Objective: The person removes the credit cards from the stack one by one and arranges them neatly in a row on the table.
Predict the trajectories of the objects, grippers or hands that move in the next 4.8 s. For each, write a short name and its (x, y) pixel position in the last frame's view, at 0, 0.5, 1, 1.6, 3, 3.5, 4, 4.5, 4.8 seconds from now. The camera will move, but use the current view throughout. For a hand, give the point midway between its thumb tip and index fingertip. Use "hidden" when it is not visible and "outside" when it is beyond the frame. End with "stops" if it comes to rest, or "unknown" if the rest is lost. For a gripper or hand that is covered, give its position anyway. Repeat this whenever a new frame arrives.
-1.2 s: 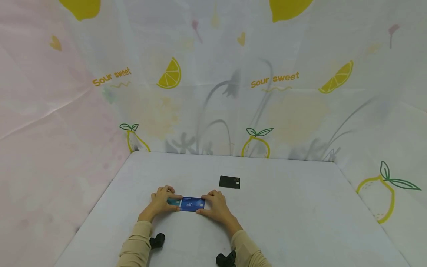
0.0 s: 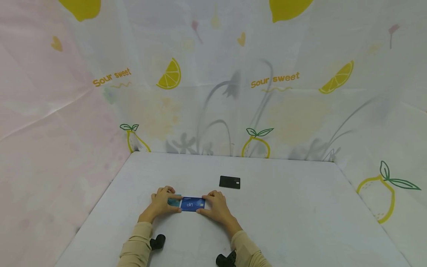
left hand: (178, 205) (177, 204) (177, 204) (178, 202) (207, 182) (211, 180) (215, 181) (217, 183) (218, 183)
right hand: (195, 205) (195, 205) (195, 205) (196, 202) (217, 187) (224, 184) (229, 183) stops

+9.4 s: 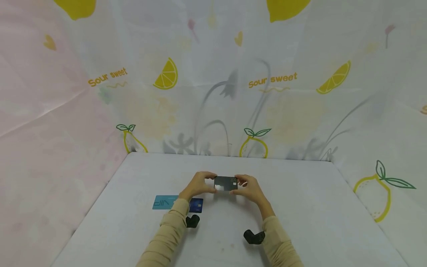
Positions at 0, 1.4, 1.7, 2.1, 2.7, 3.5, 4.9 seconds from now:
black credit card: (225, 183) (223, 194) (222, 196) (220, 197) (218, 198) stops
left hand: (214, 184) (211, 195) (210, 197) (208, 199) (206, 200) stops
right hand: (229, 185) (227, 195) (226, 198) (224, 200) (220, 201) (219, 203) (218, 204)

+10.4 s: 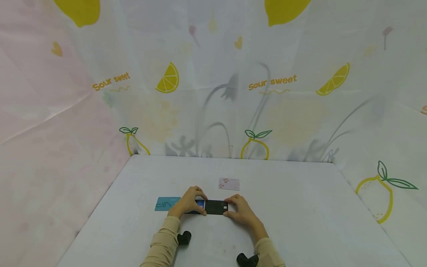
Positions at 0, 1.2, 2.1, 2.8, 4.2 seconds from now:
left hand: (204, 208) (205, 207) (214, 184) (216, 176) (217, 182)
right hand: (220, 209) (221, 206) (228, 186) (229, 179) (229, 185)

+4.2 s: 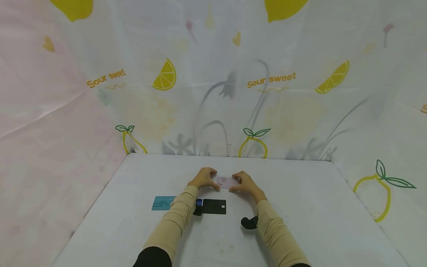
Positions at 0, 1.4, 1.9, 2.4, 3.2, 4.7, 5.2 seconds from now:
left hand: (215, 181) (216, 183) (217, 184) (217, 184) (217, 183) (221, 183) (223, 187)
right hand: (227, 184) (227, 184) (228, 184) (229, 183) (230, 185) (235, 184) (237, 187)

